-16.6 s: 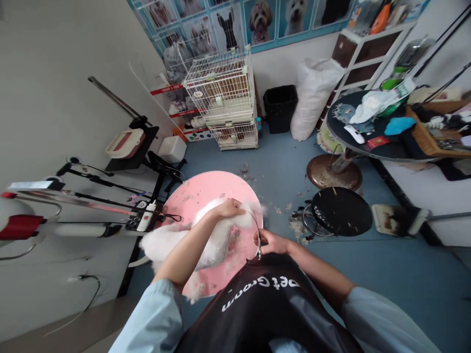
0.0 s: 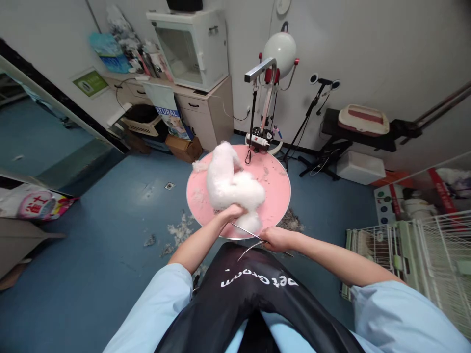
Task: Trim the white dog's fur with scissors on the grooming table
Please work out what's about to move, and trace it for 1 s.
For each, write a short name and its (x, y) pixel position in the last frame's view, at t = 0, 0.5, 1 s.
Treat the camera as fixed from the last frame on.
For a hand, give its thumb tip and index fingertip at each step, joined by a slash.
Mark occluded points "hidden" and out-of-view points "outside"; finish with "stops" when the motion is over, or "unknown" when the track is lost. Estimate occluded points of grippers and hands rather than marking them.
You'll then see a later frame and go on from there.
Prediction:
left hand: (252, 213)/(253, 206) (255, 210)/(255, 204) (250, 202)/(250, 199)

